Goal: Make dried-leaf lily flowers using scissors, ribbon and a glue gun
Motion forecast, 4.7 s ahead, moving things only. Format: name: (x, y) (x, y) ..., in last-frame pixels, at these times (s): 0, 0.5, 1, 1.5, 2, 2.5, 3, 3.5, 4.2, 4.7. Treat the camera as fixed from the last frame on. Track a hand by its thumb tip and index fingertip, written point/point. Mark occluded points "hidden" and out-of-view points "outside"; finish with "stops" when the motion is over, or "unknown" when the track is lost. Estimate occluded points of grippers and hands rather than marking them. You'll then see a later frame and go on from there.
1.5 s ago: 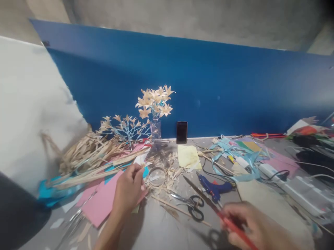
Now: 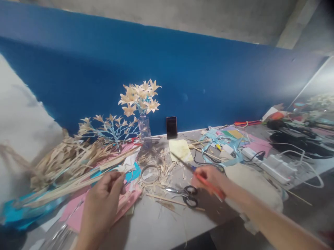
red-handled scissors: (199, 177) (218, 169) (231, 163) stops
thin dried-leaf strip: (128, 171) (152, 164) (160, 157) (167, 164) (169, 168) stops
left hand: (125, 176)/(122, 182) (156, 162)/(151, 169) (164, 156)/(162, 163) (159, 162)/(161, 160) (160, 163)/(163, 162) (161, 164)/(164, 163) stops
right hand: (189, 182)/(200, 184) (217, 155)/(217, 158) (163, 155)/(164, 158) (169, 162)/(173, 168) (168, 168)/(174, 174) (169, 170)/(173, 174) (169, 170)/(173, 175) stops

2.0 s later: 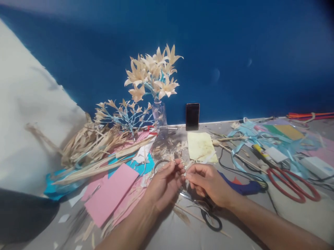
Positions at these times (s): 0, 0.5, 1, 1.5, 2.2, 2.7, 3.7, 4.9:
left hand: (175, 163)/(179, 162) (176, 164)/(180, 163) (176, 164)/(181, 164) (179, 164)/(182, 167) (176, 164)/(182, 164) (178, 164)/(182, 165) (181, 166)/(183, 169) (183, 168)/(184, 164)

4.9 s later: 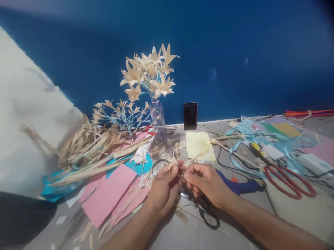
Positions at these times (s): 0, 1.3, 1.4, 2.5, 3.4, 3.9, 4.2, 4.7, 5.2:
dried-leaf lily flower: (176, 164) (176, 165) (177, 166) (182, 175) (180, 165) (182, 175) (179, 169) (181, 168) (177, 148)
left hand: (180, 167)/(181, 163) (184, 168)/(185, 170) (184, 169)/(185, 170) (184, 178)/(187, 190) (184, 175)/(183, 175) (183, 178)/(181, 189) (181, 175)/(177, 181) (186, 169)/(183, 172) (186, 164)/(186, 167)
right hand: (183, 175)/(189, 182) (181, 174)/(187, 182) (181, 175)/(187, 182) (181, 185)/(186, 185) (181, 187)/(185, 186) (179, 190)/(182, 186) (181, 190)/(181, 190) (187, 178)/(189, 178) (190, 185)/(189, 186)

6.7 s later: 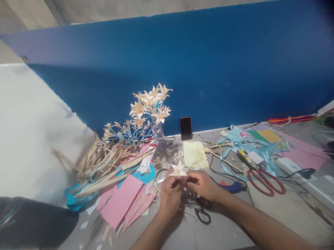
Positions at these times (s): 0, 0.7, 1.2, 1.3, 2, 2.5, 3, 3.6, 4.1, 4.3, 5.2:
dried-leaf lily flower: (178, 171) (180, 177) (184, 177) (184, 178) (181, 183) (182, 172) (180, 174) stops
thin dried-leaf strip: hidden hidden hidden hidden hidden hidden (189, 177) (186, 179) (184, 181) (184, 181) (187, 187)
left hand: (184, 179)/(185, 182) (177, 178)/(174, 182) (183, 178)/(180, 186) (177, 174)/(179, 183) (178, 174)/(178, 182) (186, 175)/(183, 180) (184, 178)/(181, 188) (183, 178)/(182, 184) (182, 177)/(179, 183) (182, 176)/(179, 182) (181, 176)/(183, 181)
right hand: (186, 184)/(184, 187) (185, 182)/(184, 184) (188, 181)/(188, 187) (188, 182)/(188, 187) (188, 185)/(187, 190) (187, 185)/(188, 187) (187, 186)/(189, 188) (186, 186)/(188, 188) (185, 187)/(187, 189) (186, 188)/(187, 190) (188, 191)/(191, 194)

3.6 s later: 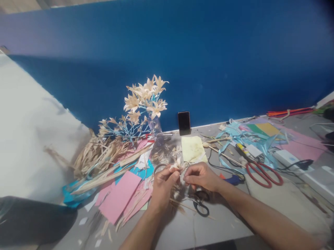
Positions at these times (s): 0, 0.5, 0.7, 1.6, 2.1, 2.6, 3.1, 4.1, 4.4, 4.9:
thin dried-leaf strip: (183, 174) (182, 175) (182, 176) (185, 182) (184, 181) (183, 180) (183, 181) (182, 184) (182, 183) (182, 176)
left hand: (180, 172)/(180, 178) (179, 172)/(177, 178) (179, 170)/(177, 177) (179, 171)/(180, 175) (178, 171)/(178, 176) (177, 171)/(178, 175) (177, 170)/(176, 175) (177, 171)/(175, 180) (178, 173)/(175, 183) (179, 174)/(180, 175)
right hand: (184, 181)/(186, 182) (183, 182)/(185, 183) (183, 182)/(185, 184) (185, 185)/(189, 188) (183, 183)/(187, 188) (183, 183)/(188, 187) (183, 183)/(189, 188) (184, 187)/(190, 190) (184, 186)/(189, 189) (182, 179)/(186, 185)

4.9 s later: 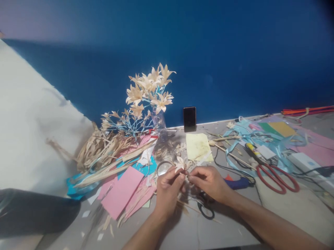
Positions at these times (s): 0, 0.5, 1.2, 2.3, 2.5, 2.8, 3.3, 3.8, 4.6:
dried-leaf lily flower: (182, 165) (185, 177) (191, 185) (191, 183) (190, 185) (188, 190) (179, 167) (174, 163) (175, 160)
left hand: (184, 174)/(185, 175) (185, 180)/(189, 185) (189, 183)/(195, 183) (186, 181)/(191, 173) (189, 182)/(194, 180) (191, 186)/(196, 185) (187, 174)/(186, 175) (181, 172)/(184, 172) (182, 171)/(184, 171)
right hand: (188, 179)/(191, 186) (189, 178)/(186, 180) (189, 177)/(185, 177) (192, 176)/(188, 176) (192, 176)/(189, 177) (190, 173)/(189, 174) (190, 174)/(187, 174) (188, 172)/(189, 172) (188, 178)/(192, 180)

